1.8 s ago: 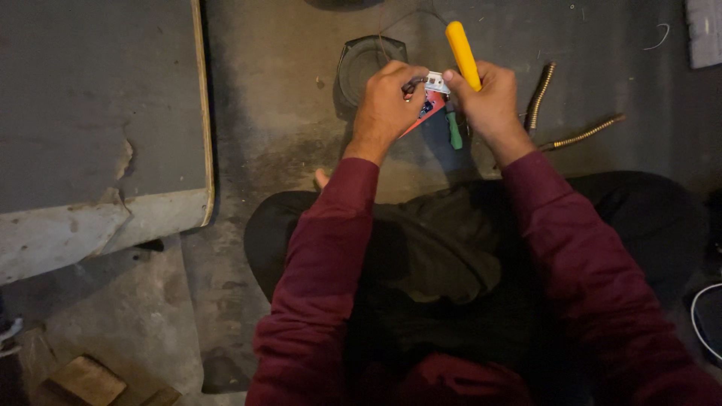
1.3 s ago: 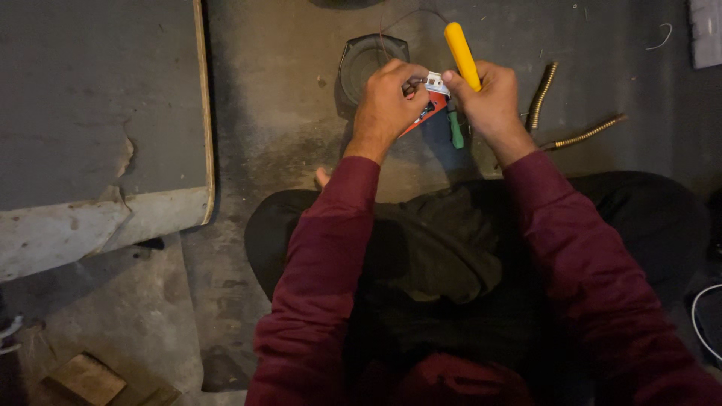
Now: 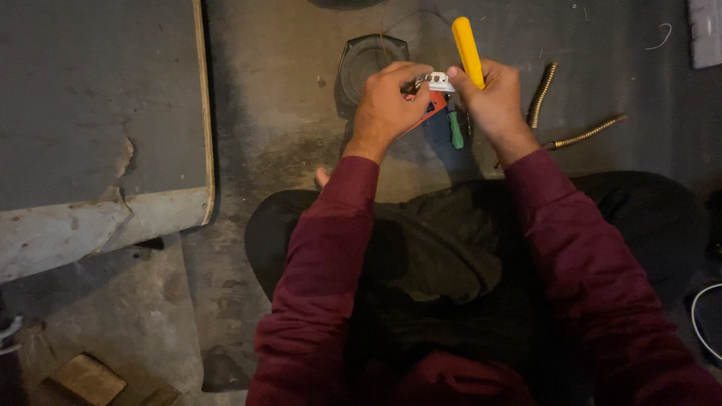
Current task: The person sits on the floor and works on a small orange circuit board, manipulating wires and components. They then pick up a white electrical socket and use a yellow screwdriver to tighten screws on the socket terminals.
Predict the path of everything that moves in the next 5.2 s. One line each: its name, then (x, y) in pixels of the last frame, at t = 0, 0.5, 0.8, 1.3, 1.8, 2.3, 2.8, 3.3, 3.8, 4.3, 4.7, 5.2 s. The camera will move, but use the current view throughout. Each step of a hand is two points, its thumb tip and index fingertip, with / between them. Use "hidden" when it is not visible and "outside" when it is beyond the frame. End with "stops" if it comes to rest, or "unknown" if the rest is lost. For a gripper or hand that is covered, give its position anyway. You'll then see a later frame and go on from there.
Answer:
yellow-handled screwdriver: (472, 61) (466, 63) (472, 61) (472, 62) (473, 61) (476, 60) (527, 44) (502, 61) (494, 68) (491, 75) (490, 76) (486, 83)
white electrical switch socket: (439, 82) (436, 81) (439, 77) (439, 77) (440, 78) (440, 80) (429, 73) stops
right hand: (451, 71)/(458, 87) (447, 73)/(455, 84) (451, 70)/(457, 78) (451, 69)/(459, 78) (452, 68)/(459, 79) (454, 68)/(460, 85) (523, 34)/(490, 50) (456, 64)/(468, 60) (453, 66)/(461, 60) (450, 74)/(455, 65) (447, 76)/(452, 67) (444, 84)/(442, 72)

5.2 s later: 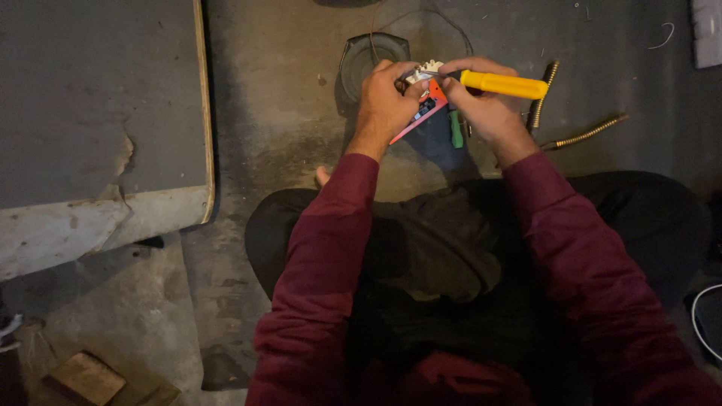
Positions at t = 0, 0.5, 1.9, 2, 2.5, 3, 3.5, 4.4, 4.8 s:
yellow-handled screwdriver: (486, 82) (486, 83) (485, 90) (484, 91) (488, 86) (487, 87) (488, 85) (494, 77) (501, 72)

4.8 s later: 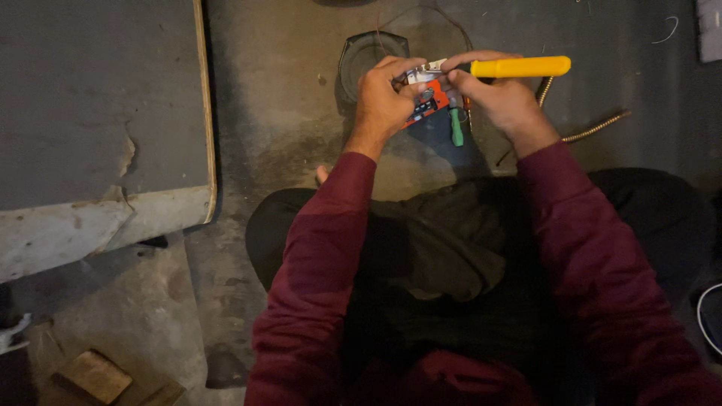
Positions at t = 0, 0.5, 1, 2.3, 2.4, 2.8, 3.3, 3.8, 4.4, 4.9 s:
yellow-handled screwdriver: (500, 69) (504, 69) (495, 72) (498, 69) (500, 70) (524, 63) (488, 74) (491, 76) (493, 76) (481, 80)
right hand: (453, 76)/(445, 68) (458, 69)/(456, 64) (447, 74)/(444, 70) (449, 72)/(446, 69) (451, 70)/(450, 67) (481, 43)/(480, 37) (451, 65)/(448, 56) (454, 65)/(454, 54) (455, 64)/(456, 56) (443, 75)/(445, 52)

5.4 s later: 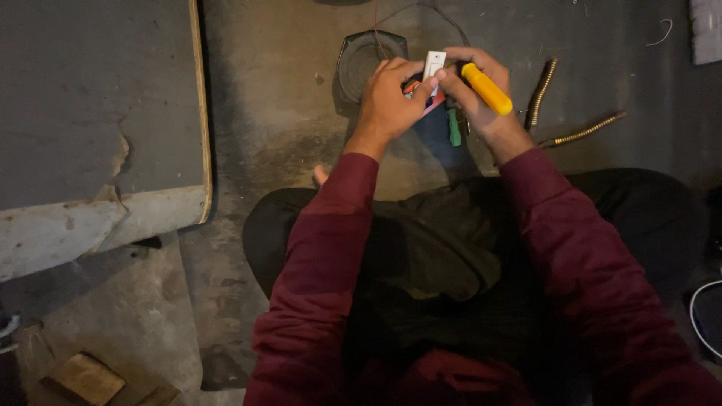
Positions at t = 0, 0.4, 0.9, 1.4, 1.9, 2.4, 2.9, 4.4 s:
yellow-handled screwdriver: (481, 83) (476, 87) (481, 82) (498, 71) (482, 78) (498, 72) (509, 73) (498, 76)
white electrical switch socket: (433, 70) (429, 73) (435, 78) (445, 66) (447, 73) (471, 68) (485, 65) (473, 75)
left hand: (437, 82)/(428, 70) (431, 85)/(425, 70) (432, 90)/(427, 73) (433, 90)/(436, 63) (424, 84)/(431, 62) (399, 89)/(403, 81) (406, 105)/(405, 91) (407, 124)/(407, 113)
right hand: (440, 76)/(444, 54) (437, 79)/(441, 58) (442, 78)/(444, 64) (459, 60)/(458, 53) (441, 73)/(449, 55) (465, 63)/(477, 51) (483, 58)/(496, 51) (469, 63)/(477, 62)

